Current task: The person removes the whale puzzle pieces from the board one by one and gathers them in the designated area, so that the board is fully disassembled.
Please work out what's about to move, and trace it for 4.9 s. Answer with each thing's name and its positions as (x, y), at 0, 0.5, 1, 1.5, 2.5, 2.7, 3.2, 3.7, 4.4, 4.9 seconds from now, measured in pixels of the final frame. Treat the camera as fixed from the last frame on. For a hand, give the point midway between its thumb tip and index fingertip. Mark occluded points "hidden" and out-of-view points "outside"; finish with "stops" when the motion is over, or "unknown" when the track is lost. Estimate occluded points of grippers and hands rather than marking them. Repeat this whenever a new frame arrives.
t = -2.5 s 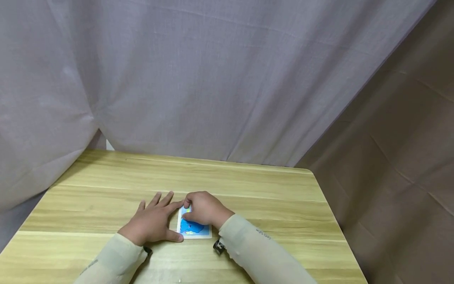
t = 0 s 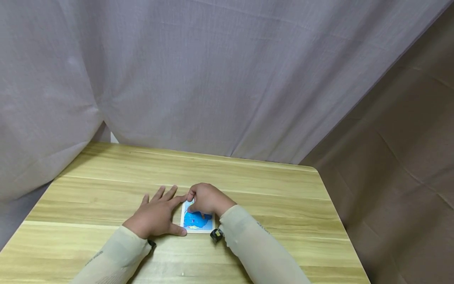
pale blue corner puzzle piece with bright blue tab: (189, 205) (189, 205) (189, 204) (188, 205) (189, 205) (192, 203) (216, 190) (227, 186) (231, 183) (231, 183)
right hand: (197, 207) (197, 207) (196, 206) (197, 205) (195, 202) (200, 199) (224, 186) (236, 182) (240, 180) (240, 180)

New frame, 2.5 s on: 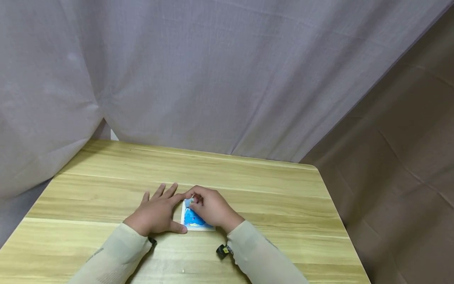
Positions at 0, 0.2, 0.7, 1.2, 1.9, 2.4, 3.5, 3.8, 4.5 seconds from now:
pale blue corner puzzle piece with bright blue tab: (189, 203) (193, 201) (216, 188) (228, 184) (231, 181) stops
right hand: (196, 200) (200, 197) (225, 184) (237, 180) (240, 178) (240, 179) (219, 184) (209, 196) (206, 202)

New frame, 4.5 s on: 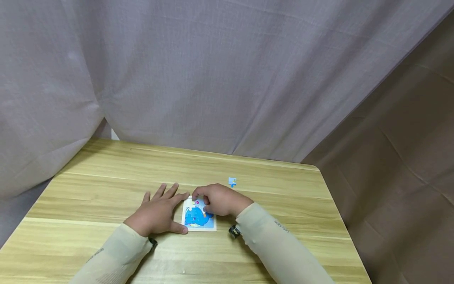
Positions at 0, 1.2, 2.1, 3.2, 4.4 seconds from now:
puzzle piece with pink ball: (199, 203) (199, 203) (200, 203) (228, 181) (246, 181)
right hand: (207, 203) (207, 202) (206, 201) (236, 177) (257, 177)

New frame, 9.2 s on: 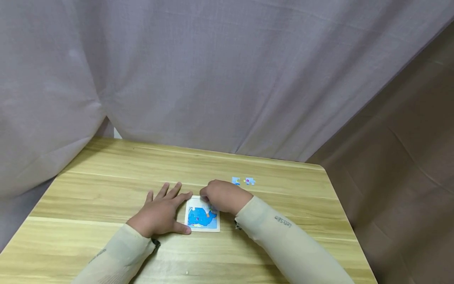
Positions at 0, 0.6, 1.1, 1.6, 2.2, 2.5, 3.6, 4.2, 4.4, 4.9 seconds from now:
corner puzzle piece with yellow sun: hidden hidden (211, 206) (212, 204) (224, 200) (236, 196) (263, 180) stops
right hand: (217, 202) (217, 202) (218, 205) (220, 202) (232, 199) (244, 198) (274, 182) (270, 183) (270, 182) (268, 177)

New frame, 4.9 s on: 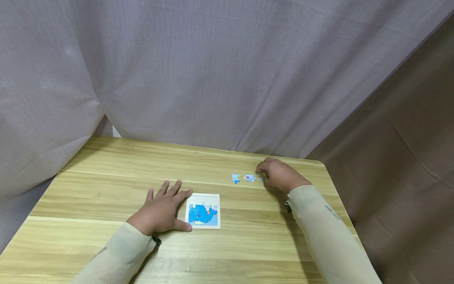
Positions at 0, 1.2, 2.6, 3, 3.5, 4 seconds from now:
right hand: (268, 174) (212, 200) (200, 208) stops

